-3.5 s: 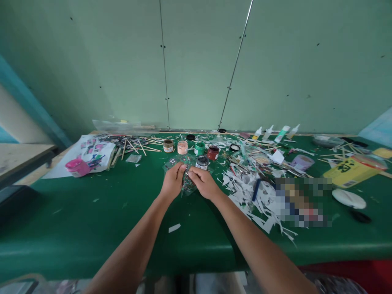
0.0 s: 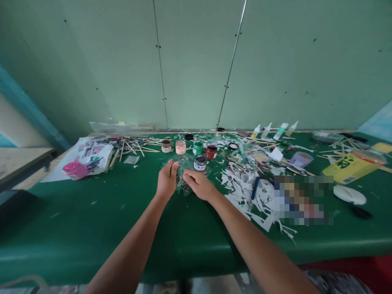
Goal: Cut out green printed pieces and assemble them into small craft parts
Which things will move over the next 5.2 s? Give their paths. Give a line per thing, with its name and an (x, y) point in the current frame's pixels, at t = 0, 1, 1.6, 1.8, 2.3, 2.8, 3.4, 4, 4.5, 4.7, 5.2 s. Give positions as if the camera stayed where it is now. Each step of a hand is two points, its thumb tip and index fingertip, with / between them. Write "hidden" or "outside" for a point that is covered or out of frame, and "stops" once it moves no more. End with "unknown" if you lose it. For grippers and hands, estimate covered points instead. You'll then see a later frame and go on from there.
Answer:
left hand: (177, 162)/(175, 173) (180, 165)/(179, 175) (176, 163)/(175, 173) (170, 161)/(169, 172) (167, 157)/(178, 168) (184, 164)/(182, 176) (184, 164)/(183, 176) (184, 164)/(182, 176) (182, 164)/(180, 176) (181, 164)/(179, 176) (178, 162)/(175, 175)

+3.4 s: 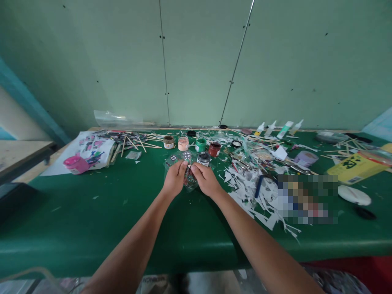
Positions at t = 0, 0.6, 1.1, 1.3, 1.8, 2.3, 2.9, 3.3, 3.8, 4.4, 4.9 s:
left hand: (188, 160)/(186, 172) (188, 161)/(185, 173) (186, 160)/(183, 172) (185, 160)/(182, 172) (181, 158)/(178, 171) (184, 159)/(180, 172) (184, 159)/(180, 172) (183, 158)/(181, 171) (181, 157)/(182, 168) (182, 158)/(181, 170) (178, 155)/(178, 168)
right hand: (191, 165)/(195, 175) (189, 168)/(194, 177) (188, 169)/(194, 178) (187, 171)/(193, 179) (185, 175)/(192, 183) (191, 165)/(194, 175) (187, 170)/(191, 178) (187, 169)/(189, 177) (185, 170)/(188, 179) (185, 170)/(187, 179) (184, 173)/(190, 182)

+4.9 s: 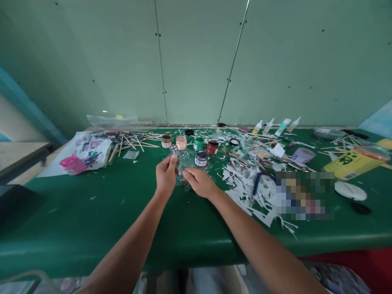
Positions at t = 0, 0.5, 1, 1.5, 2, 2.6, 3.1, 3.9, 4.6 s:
clear plastic packet of rhinestones: (180, 170) (187, 171) (192, 175) stops
left hand: (175, 154)/(176, 167) (184, 157)/(182, 163) (193, 170)/(190, 170) (192, 170)/(190, 173) (192, 166)/(189, 174) (197, 172)/(193, 179) (196, 169)/(193, 176) (195, 170)/(192, 178) (196, 170)/(192, 180)
right hand: (182, 172)/(188, 181) (191, 160)/(196, 167) (194, 164)/(203, 169) (194, 164)/(200, 169) (193, 170)/(191, 172) (196, 168)/(194, 170) (194, 173)/(196, 176) stops

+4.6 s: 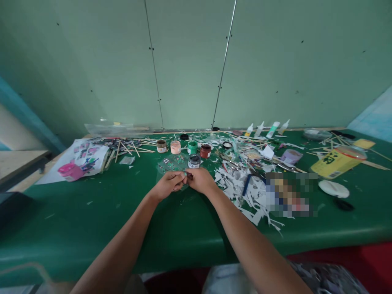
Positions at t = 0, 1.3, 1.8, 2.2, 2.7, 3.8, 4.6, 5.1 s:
left hand: (187, 174)/(185, 184) (184, 167)/(178, 177) (181, 165)/(177, 174) (183, 166)/(180, 175) (184, 167)/(183, 172) (184, 169)/(183, 176) stops
right hand: (186, 178)/(186, 181) (187, 173)/(184, 173) (188, 170)/(185, 169) (190, 168)/(187, 168) (189, 171)/(190, 173) (186, 167)/(186, 172) stops

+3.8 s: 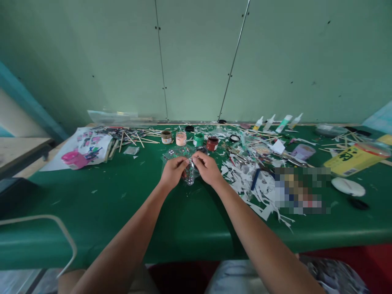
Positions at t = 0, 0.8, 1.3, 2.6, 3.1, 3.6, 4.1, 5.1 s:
left hand: (190, 159)/(188, 167) (188, 159)/(186, 167) (188, 159)/(186, 167) (179, 155)/(179, 163) (187, 156)/(184, 163) (185, 154)/(182, 164) stops
right hand: (192, 158)/(192, 163) (192, 161)/(194, 167) (191, 160)/(192, 165) (187, 168)/(191, 173) (187, 160)/(194, 165) (190, 157)/(186, 160) (187, 160)/(183, 161) (185, 162)/(179, 161)

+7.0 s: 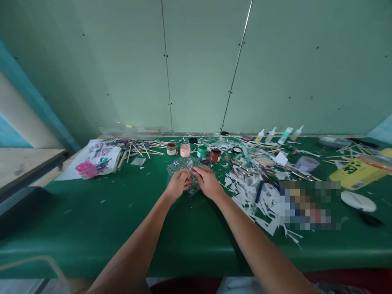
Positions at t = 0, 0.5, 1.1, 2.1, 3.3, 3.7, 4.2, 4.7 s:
clear plastic packet of rhinestones: (192, 181) (193, 180) (195, 179) (190, 181) (191, 181) (192, 180) (191, 181) (183, 181)
left hand: (193, 169)/(189, 176) (193, 169)/(189, 178) (194, 171)/(189, 181) (188, 165)/(184, 176) (187, 164)/(184, 175) (190, 165)/(186, 175) (191, 168)/(187, 176) (179, 161)/(178, 172)
right hand: (192, 172)/(186, 168) (194, 170)/(188, 164) (201, 165)/(195, 159) (193, 175)/(195, 178) (191, 175)/(195, 183) (196, 170)/(197, 177) (193, 174)/(196, 181) (188, 184)/(190, 189)

